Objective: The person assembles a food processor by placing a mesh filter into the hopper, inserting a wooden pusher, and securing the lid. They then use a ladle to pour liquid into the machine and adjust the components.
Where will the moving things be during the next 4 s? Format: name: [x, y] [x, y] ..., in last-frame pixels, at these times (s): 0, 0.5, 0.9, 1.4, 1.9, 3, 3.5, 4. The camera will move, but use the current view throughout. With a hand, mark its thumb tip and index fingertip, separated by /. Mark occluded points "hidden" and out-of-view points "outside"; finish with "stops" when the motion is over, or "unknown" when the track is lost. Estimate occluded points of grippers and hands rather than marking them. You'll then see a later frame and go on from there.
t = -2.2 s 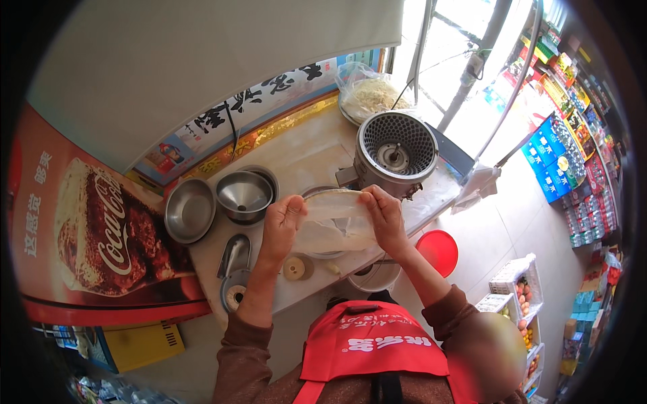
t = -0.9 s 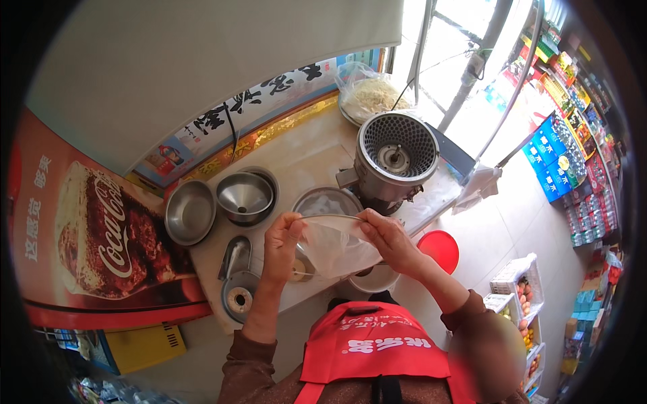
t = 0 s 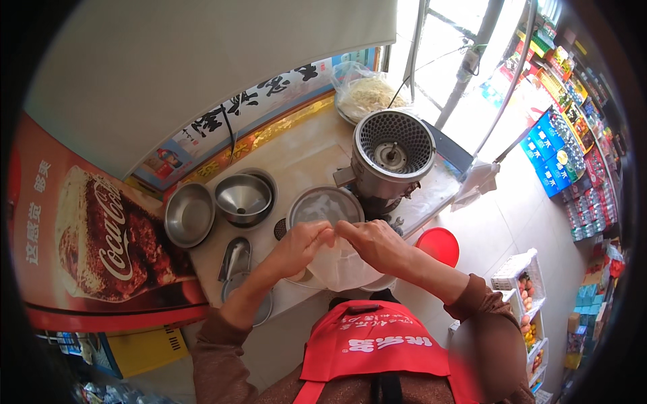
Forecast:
white mesh filter with ring rim: [342, 263] [329, 234] [318, 203] [326, 238] [348, 258] [338, 231] [345, 275] [339, 228]
left hand: [333, 234]/[326, 242] [297, 197]/[301, 211] [265, 188]/[271, 188] [301, 210]/[297, 222] [310, 232]/[309, 247] [297, 210]/[297, 225] [338, 247]/[330, 253] [298, 201]/[297, 216]
right hand: [351, 242]/[345, 235] [360, 200]/[361, 203] [363, 209]/[353, 220] [345, 213]/[345, 198] [354, 231]/[353, 230] [380, 210]/[373, 213] [357, 251]/[355, 246] [386, 206]/[375, 216]

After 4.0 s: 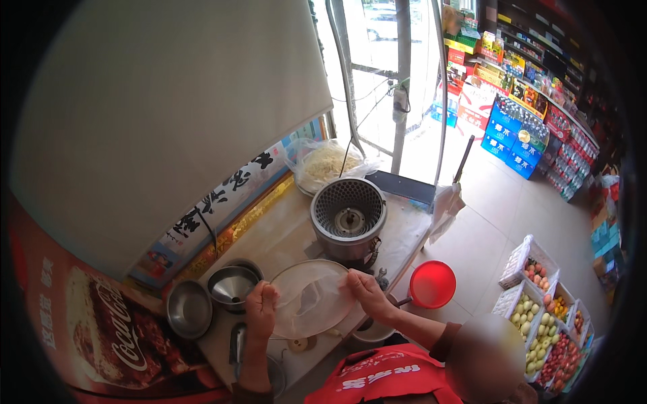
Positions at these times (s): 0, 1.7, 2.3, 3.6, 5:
white mesh filter with ring rim: [310, 299] [336, 320] [324, 318] [309, 293] [336, 324]
left hand: [270, 285]/[275, 296] [320, 302]/[313, 306] [285, 296]/[289, 294] [245, 279]/[258, 287] [306, 305]/[309, 311]
right hand: [344, 270]/[340, 281] [334, 298]/[331, 286] [334, 297]/[325, 288] [349, 267]/[346, 276] [340, 304]/[325, 295]

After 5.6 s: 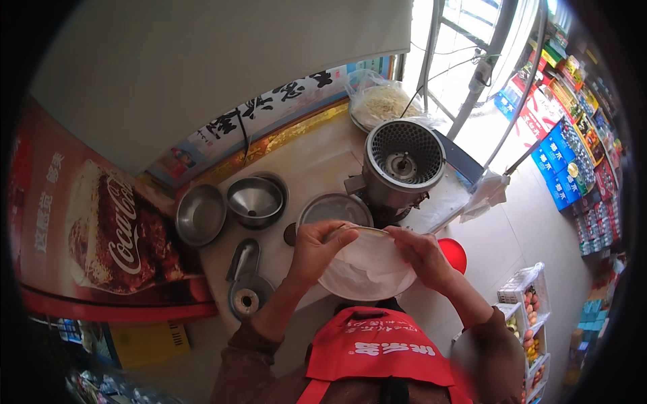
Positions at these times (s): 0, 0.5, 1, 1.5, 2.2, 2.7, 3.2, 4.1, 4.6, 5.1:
white mesh filter with ring rim: [366, 264] [368, 266] [364, 249] [363, 249] [370, 267] [375, 270] [379, 265] [358, 248] [365, 263] [360, 260]
left hand: [354, 234]/[354, 229] [365, 243]/[363, 244] [353, 221]/[354, 228] [356, 219]/[361, 218] [369, 248]/[366, 243] [368, 240]/[363, 236] [373, 242]/[371, 245] [361, 232]/[365, 225] [363, 238]/[360, 235] [362, 225]/[363, 230]
right hand: [401, 245]/[387, 228] [398, 252]/[382, 237] [397, 233]/[387, 228] [395, 230]/[385, 211] [405, 254]/[375, 232] [408, 251]/[378, 224] [397, 243]/[375, 230] [384, 230]/[376, 220] [391, 245]/[373, 230] [373, 231]/[375, 231]

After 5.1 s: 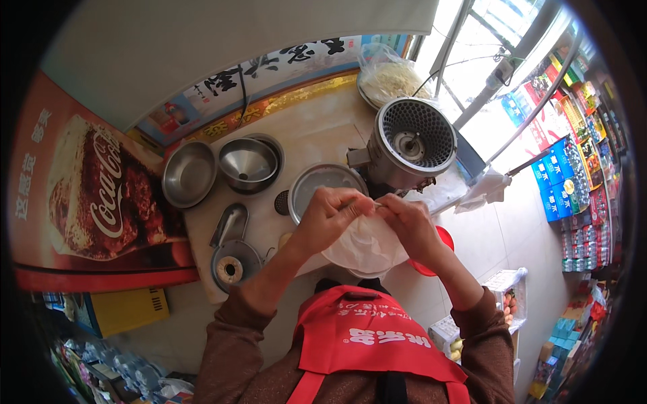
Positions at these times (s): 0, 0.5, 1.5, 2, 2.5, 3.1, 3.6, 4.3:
white mesh filter with ring rim: [364, 240] [348, 219] [360, 229] [355, 205] [354, 213] [364, 190] [480, 238] [497, 225]
left hand: [373, 203]/[371, 209] [347, 186]/[350, 189] [357, 200]/[358, 203] [301, 161]/[323, 162] [332, 209]/[346, 204] [353, 188]/[348, 185] [388, 158]/[393, 145] [410, 164]/[404, 151]
right hand: [380, 210]/[382, 210] [395, 205]/[393, 181] [384, 220]/[383, 215] [402, 198]/[394, 199] [402, 207]/[394, 205] [387, 220]/[383, 211] [503, 261]/[496, 257] [517, 247]/[510, 244]

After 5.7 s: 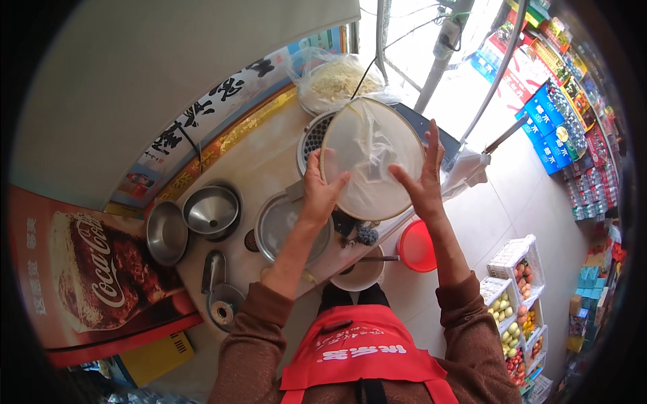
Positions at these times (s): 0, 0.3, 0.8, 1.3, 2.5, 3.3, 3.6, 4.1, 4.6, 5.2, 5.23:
white mesh filter with ring rim: [372, 159] [361, 154] [352, 152] [349, 160] stops
left hand: [351, 173]/[332, 151] [340, 166]/[331, 146] [325, 160]/[315, 139] [325, 169]/[312, 143] [318, 164]/[307, 146] [318, 168]/[318, 156] [307, 174]/[296, 152] [305, 154]/[299, 129] [320, 161]/[338, 141] [317, 163]/[334, 152] [317, 164]/[335, 152]
right hand: [393, 165]/[430, 125] [362, 176]/[357, 167] [357, 168]/[355, 159] [377, 162]/[369, 144] [339, 190]/[345, 188] [328, 182]/[339, 189] [327, 182]/[339, 188] [313, 167]/[318, 175] [321, 174]/[322, 176] [346, 180]/[364, 180] [345, 181]/[363, 180]

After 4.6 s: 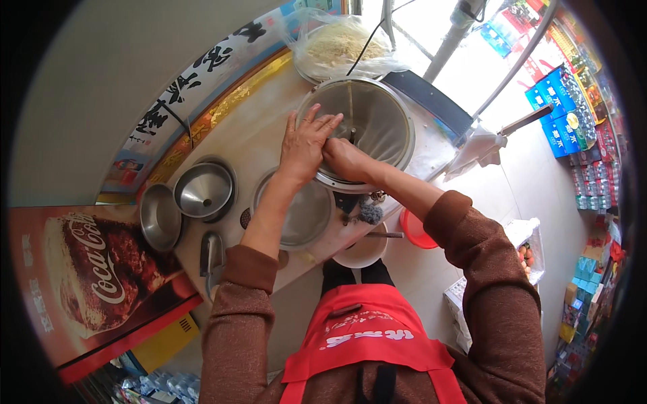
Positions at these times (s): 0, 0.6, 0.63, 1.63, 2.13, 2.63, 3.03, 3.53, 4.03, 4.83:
left hand: [319, 138]/[340, 115] [316, 140]/[336, 127] [316, 140]/[337, 126] [333, 157]/[346, 134] [334, 166]/[336, 155] [338, 158]/[337, 155] [339, 151]/[342, 152] [303, 133]/[314, 124] [295, 293]/[297, 287] [287, 311]/[290, 306]
right hand: [320, 153]/[322, 154] [350, 160]/[370, 159] [349, 161]/[369, 159] [361, 156]/[374, 147] [355, 166]/[365, 156] [346, 164]/[364, 154] [365, 144]/[366, 140] [416, 159]/[413, 158] [342, 245]/[345, 245] [277, 267]/[275, 262]

